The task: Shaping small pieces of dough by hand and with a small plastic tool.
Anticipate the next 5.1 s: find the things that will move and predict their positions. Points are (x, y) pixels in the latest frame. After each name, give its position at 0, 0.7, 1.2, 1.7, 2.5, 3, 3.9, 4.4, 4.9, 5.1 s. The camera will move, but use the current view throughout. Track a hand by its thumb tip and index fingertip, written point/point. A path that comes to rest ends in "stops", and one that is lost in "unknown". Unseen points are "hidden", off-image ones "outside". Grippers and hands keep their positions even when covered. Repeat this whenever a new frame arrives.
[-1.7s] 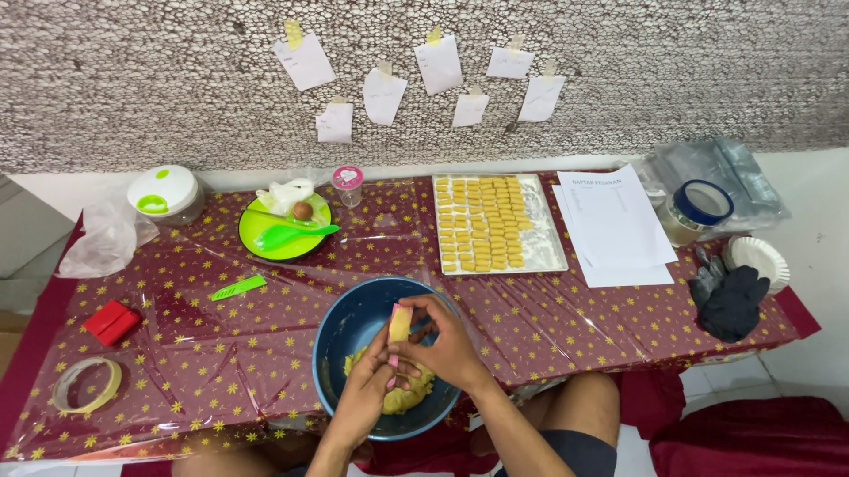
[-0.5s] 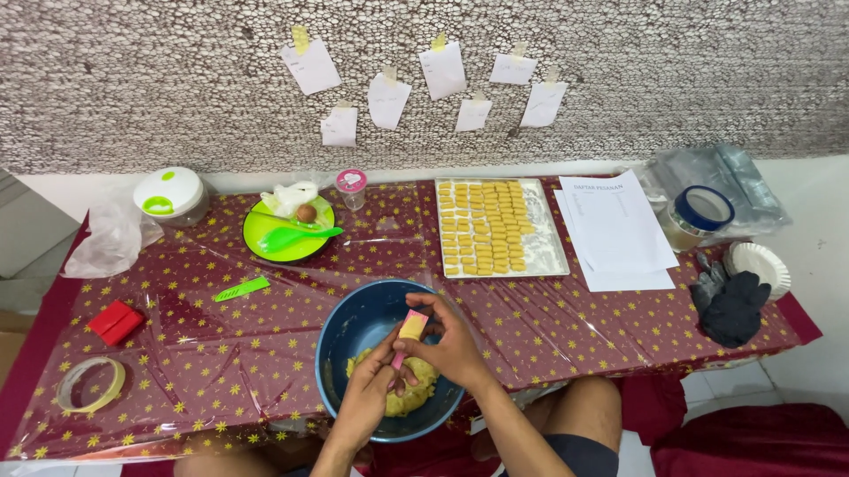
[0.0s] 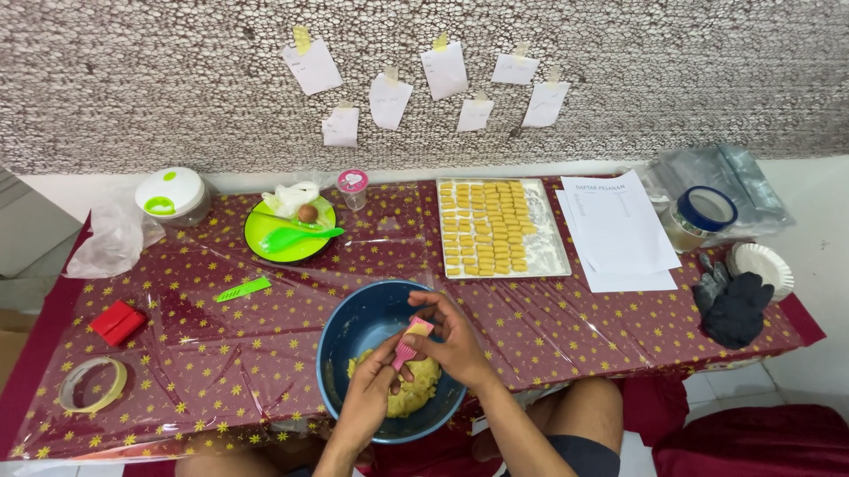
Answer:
small yellow dough piece: (419, 330) (415, 336) (418, 344) (417, 335) (422, 335) (414, 322) (429, 305) (516, 255) (535, 230) (531, 233)
left hand: (395, 363)/(409, 329) (393, 363)/(414, 336) (396, 361)/(416, 339) (394, 363)/(411, 335) (394, 360)/(414, 336) (391, 359)/(404, 327) (387, 360)/(397, 329) (383, 361)/(393, 332) stops
right hand: (406, 336)/(410, 298) (411, 331)/(415, 297) (415, 329)/(418, 296) (412, 332)/(417, 297) (420, 320)/(422, 298) (423, 319)/(422, 303) (436, 300)/(427, 307) (519, 254)/(509, 257) (533, 239)/(531, 232) (534, 239)/(531, 231)

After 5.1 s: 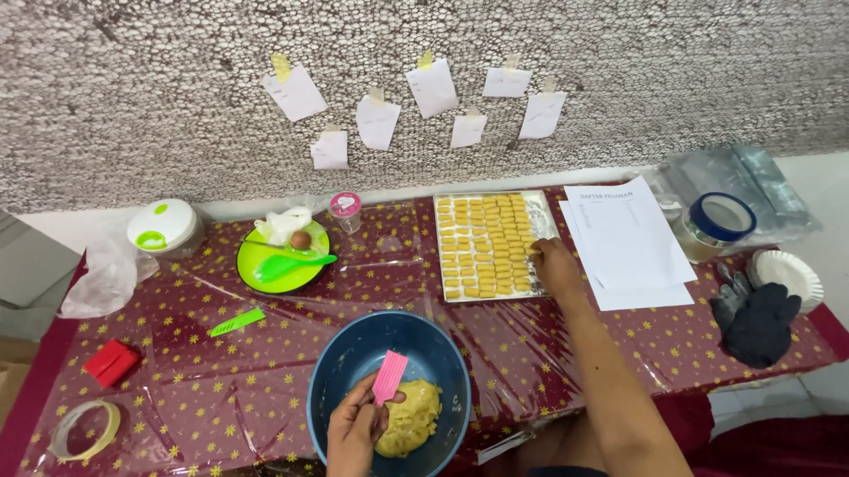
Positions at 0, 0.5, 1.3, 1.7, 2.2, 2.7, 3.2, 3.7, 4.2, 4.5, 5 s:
pink ridged plastic dough paddle: (390, 375) (391, 374) (353, 357) (317, 359) (320, 361) (324, 356) (325, 356) (325, 357) (327, 358) (330, 355) (340, 351)
left hand: (374, 401)/(383, 368) (375, 400)/(386, 367) (346, 387)/(351, 358) (321, 387)/(320, 361) (322, 386)/(321, 358) (326, 386)/(326, 360) (326, 386)/(322, 358) (325, 386)/(325, 358) (327, 386)/(328, 361) (328, 384)/(329, 359) (337, 380)/(335, 354)
right hand: (536, 255)/(533, 247) (542, 263)/(534, 248) (414, 421)/(401, 384) (409, 418)/(387, 395) (407, 399)/(388, 392) (414, 395)/(393, 399) (382, 403)/(390, 389) (389, 395)/(385, 388) (393, 388)/(388, 392) (407, 383)/(391, 387) (386, 377)/(388, 382)

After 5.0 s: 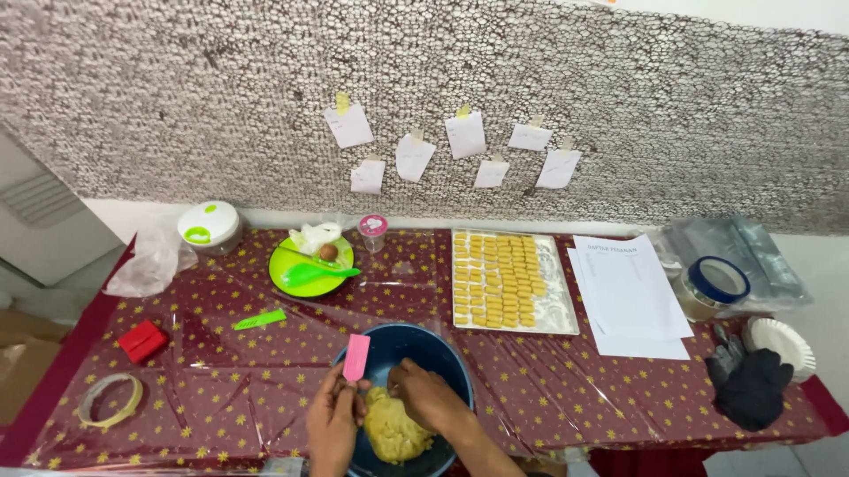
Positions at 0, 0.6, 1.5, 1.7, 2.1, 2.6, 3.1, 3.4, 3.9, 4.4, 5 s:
pink ridged plastic dough paddle: (356, 358) (363, 359) (373, 362) (369, 356) (360, 345) (347, 348) (379, 355) (366, 352) (383, 352) hidden hidden
small yellow dough piece: hidden hidden (407, 363) (414, 348) (395, 379) (373, 402) hidden hidden hidden hidden hidden
left hand: (350, 384)/(350, 361) (356, 386)/(360, 363) (361, 383)/(370, 365) (361, 379)/(368, 363) (369, 360)/(385, 357) (368, 359)/(382, 350) (360, 411)/(368, 374) (371, 388)/(394, 365) (374, 373)/(410, 352) (359, 364)/(412, 355) (381, 380)/(424, 368)
right hand: (394, 388)/(396, 394) (405, 397)/(390, 395) (398, 366)/(393, 365) (403, 352)/(399, 343) (389, 388)/(389, 376) (376, 395)/(368, 385) outside/(301, 403) (338, 476)/(305, 394) (350, 456)/(332, 361) (344, 462)/(326, 363) (348, 452)/(335, 356)

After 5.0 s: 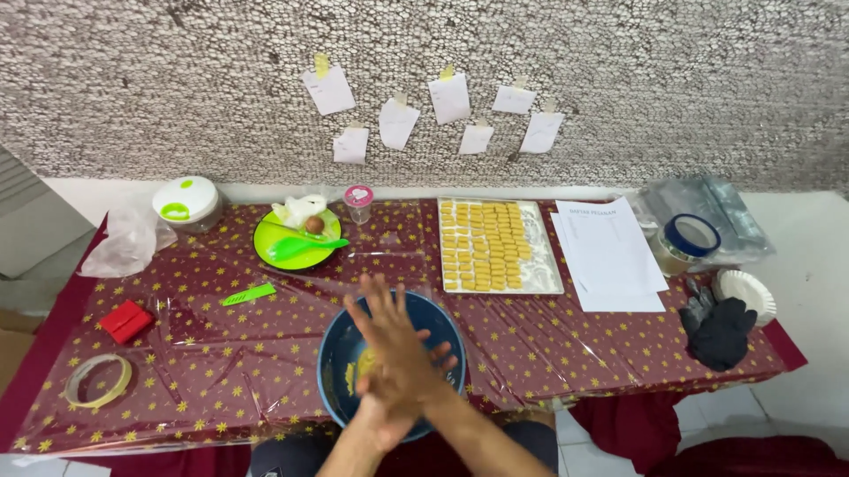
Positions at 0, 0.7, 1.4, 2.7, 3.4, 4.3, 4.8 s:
pink ridged plastic dough paddle: hidden (389, 328) (369, 316) (360, 314) (350, 317) (378, 330) (337, 297)
left hand: (379, 342)/(420, 329) (374, 348)/(417, 330) (363, 338)/(399, 322) (357, 330)/(397, 315) (357, 327)/(385, 311) (372, 353)/(371, 314) (354, 305)/(374, 292)
right hand: (355, 405)/(335, 316) (353, 427)/(327, 339) (338, 434)/(308, 355) (335, 436)/(305, 371) (340, 427)/(309, 370) (361, 387)/(337, 320) (367, 367)/(363, 337)

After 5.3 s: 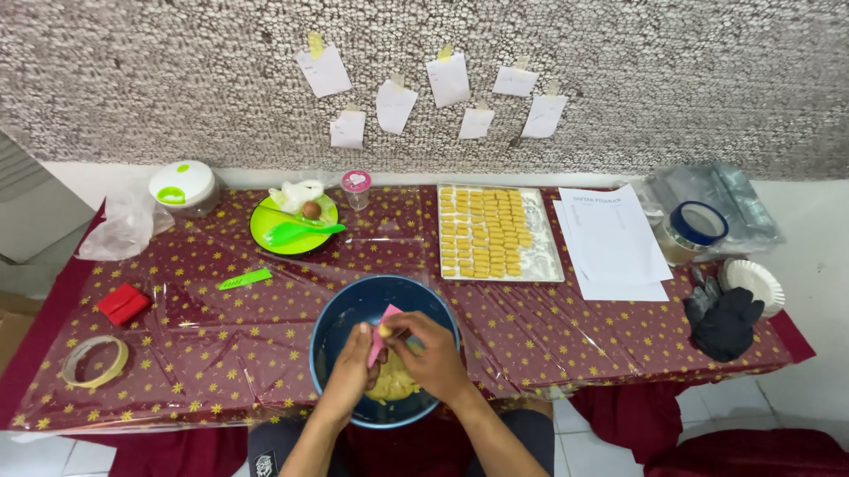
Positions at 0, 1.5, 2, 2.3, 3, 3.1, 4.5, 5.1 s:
pink ridged plastic dough paddle: (383, 329) (397, 324) (398, 320) (401, 324) (399, 327) (398, 331) (402, 323) (402, 323)
left hand: (367, 325)/(382, 344) (382, 333)/(390, 345) (388, 337)/(394, 340) (395, 345)/(397, 352) (382, 338)/(397, 340) (382, 337)/(396, 347) (391, 342)/(401, 345) (394, 341)/(402, 346)
right hand: (388, 341)/(385, 324) (392, 332)/(391, 304) (391, 336)/(391, 302) (387, 333)/(389, 312) (389, 345)/(381, 309) (387, 346)/(374, 322) (391, 330)/(389, 323) (393, 329)/(389, 317)

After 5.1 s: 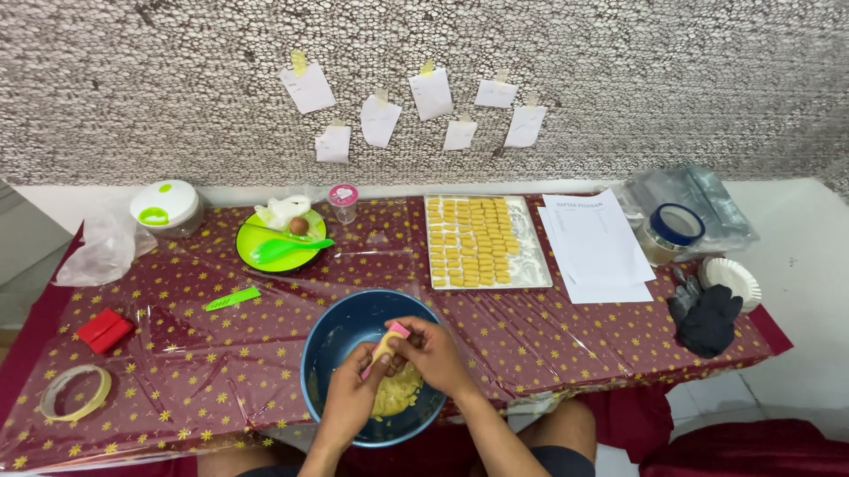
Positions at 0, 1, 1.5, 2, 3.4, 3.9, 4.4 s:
left hand: (388, 353)/(397, 357) (384, 349)/(389, 370) (378, 346)/(379, 345) (379, 350)/(384, 337) (387, 350)/(397, 354) (388, 353)/(396, 352) (382, 351)/(390, 362)
right hand: (387, 340)/(383, 328) (387, 338)/(380, 335) (386, 346)/(377, 316) (388, 345)/(381, 320) (389, 333)/(386, 339) (389, 332)/(389, 343) (390, 327)/(391, 345)

